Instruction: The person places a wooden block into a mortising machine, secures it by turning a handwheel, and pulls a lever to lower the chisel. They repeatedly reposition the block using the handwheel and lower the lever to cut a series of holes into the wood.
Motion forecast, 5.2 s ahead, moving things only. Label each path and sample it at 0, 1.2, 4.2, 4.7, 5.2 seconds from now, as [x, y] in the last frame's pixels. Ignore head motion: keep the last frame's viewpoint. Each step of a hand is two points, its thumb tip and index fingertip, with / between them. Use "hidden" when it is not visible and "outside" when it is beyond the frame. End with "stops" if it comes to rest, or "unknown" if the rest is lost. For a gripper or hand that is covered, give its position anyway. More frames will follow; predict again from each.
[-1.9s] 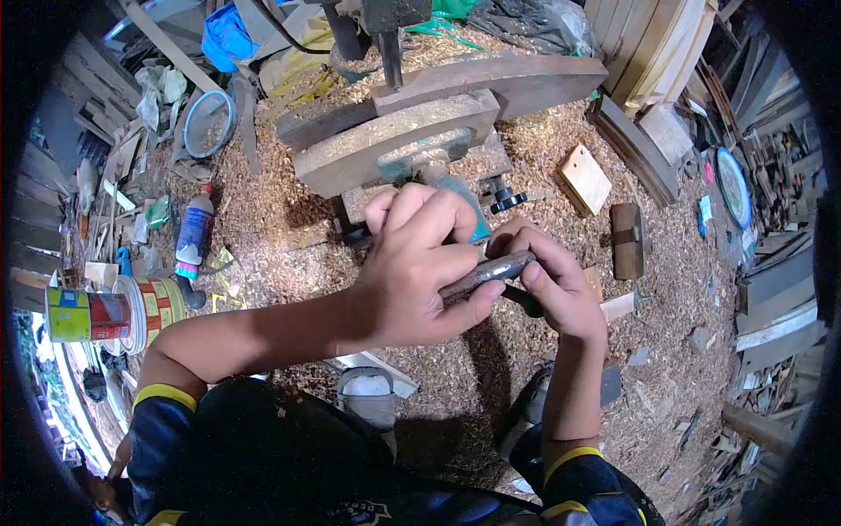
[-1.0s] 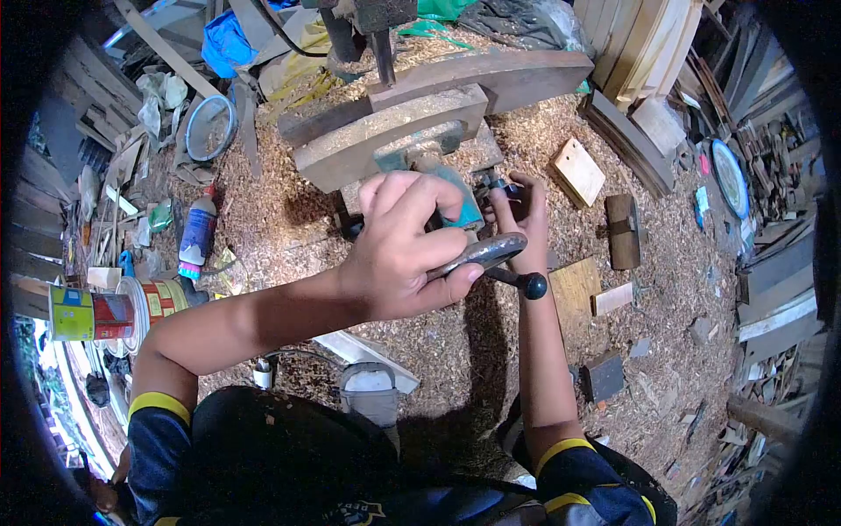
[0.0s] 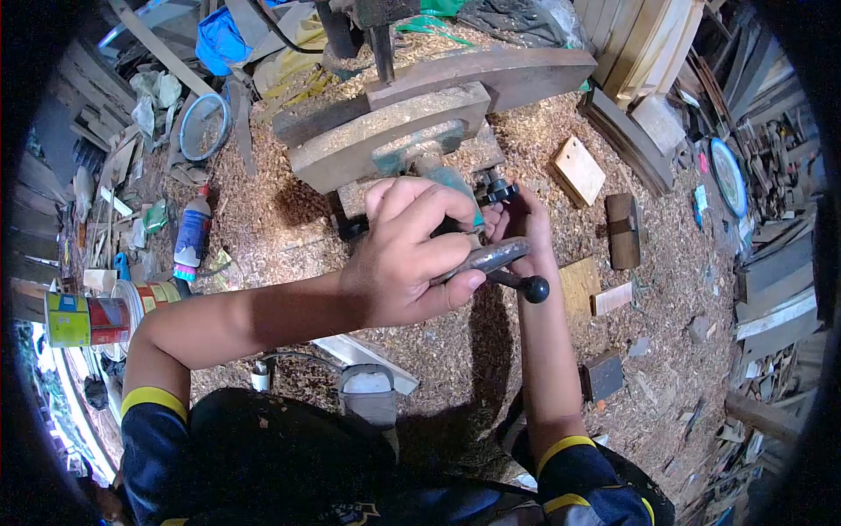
right hand: [518, 180]/[501, 199] [636, 122]/[618, 122] unknown

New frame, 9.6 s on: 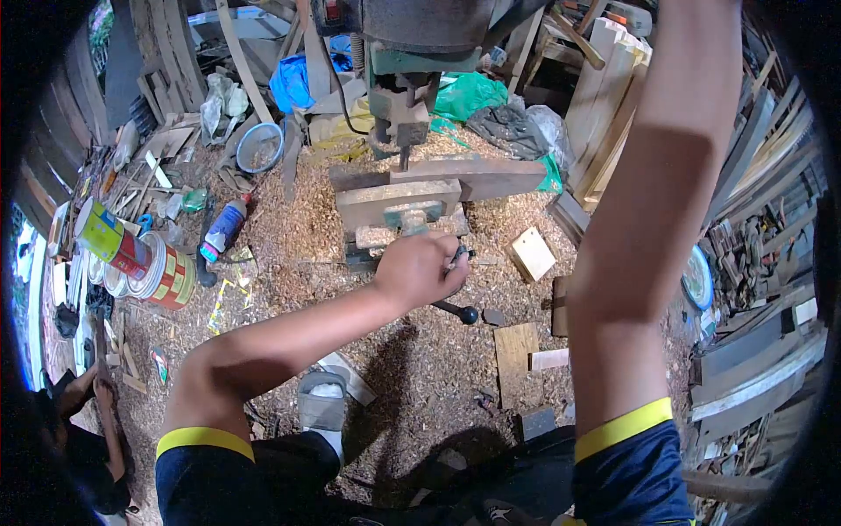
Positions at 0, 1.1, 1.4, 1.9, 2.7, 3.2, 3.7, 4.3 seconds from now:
metal handwheel: hidden [445, 273] [451, 280] [448, 278] [424, 304] [438, 298] [435, 284] [444, 273]

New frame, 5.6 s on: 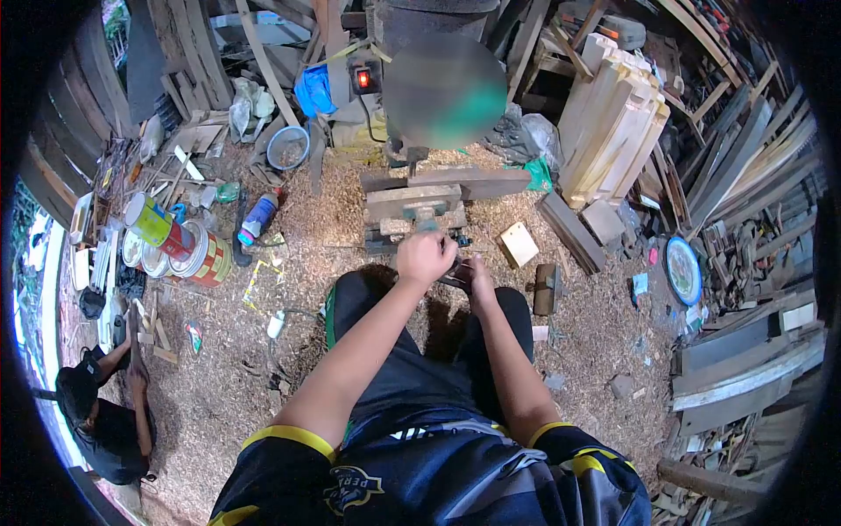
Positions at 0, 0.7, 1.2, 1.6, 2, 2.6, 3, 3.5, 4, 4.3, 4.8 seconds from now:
short lever with black ball end: [467, 285] [471, 289] [475, 289] [467, 290] [464, 290] [458, 288] [457, 288] [451, 289] stops
right hand: [479, 254]/[458, 260] [495, 256]/[464, 257] [496, 264]/[480, 267] [489, 261]/[474, 265] [489, 254]/[462, 254] [489, 250]/[457, 248] [491, 251]/[466, 243] [475, 245]/[471, 236] [469, 246]/[473, 236] [474, 244]/[476, 230] [470, 247]/[459, 243]

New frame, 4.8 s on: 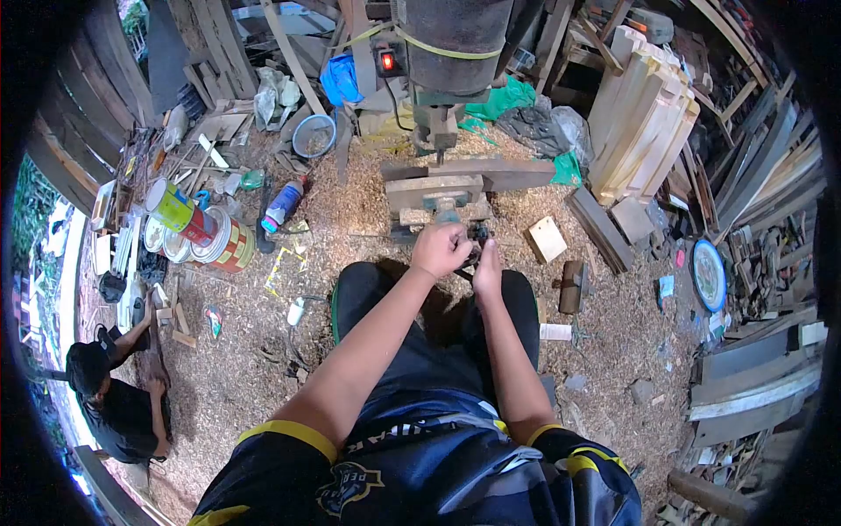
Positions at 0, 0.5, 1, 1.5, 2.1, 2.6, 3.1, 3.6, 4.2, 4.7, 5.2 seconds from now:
long feed lever with black grip: [522, 29] [522, 29] [522, 29] [522, 29] [522, 29] [529, 22] [537, 14] [550, 12] [561, 2] [560, 6] outside
left hand: [466, 243]/[455, 242] [468, 241]/[457, 241] [468, 242]/[457, 243] [466, 238]/[458, 237] [472, 238]/[463, 227] unknown
right hand: [497, 239]/[487, 235] [495, 242]/[495, 236] [498, 242]/[498, 236] [492, 244]/[491, 237] outside unknown

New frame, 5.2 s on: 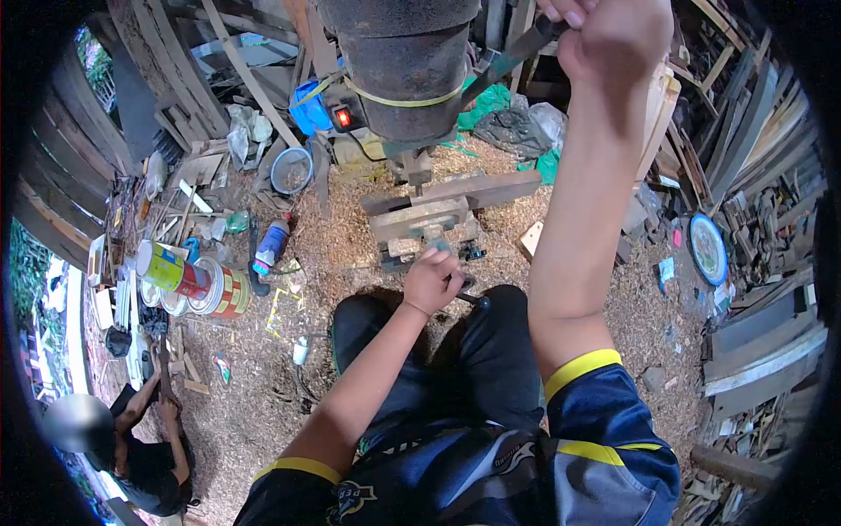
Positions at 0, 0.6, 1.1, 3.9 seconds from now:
long feed lever with black grip: [528, 45] [530, 53] [548, 66] outside
right hand: outside outside outside/[628, 1] unknown

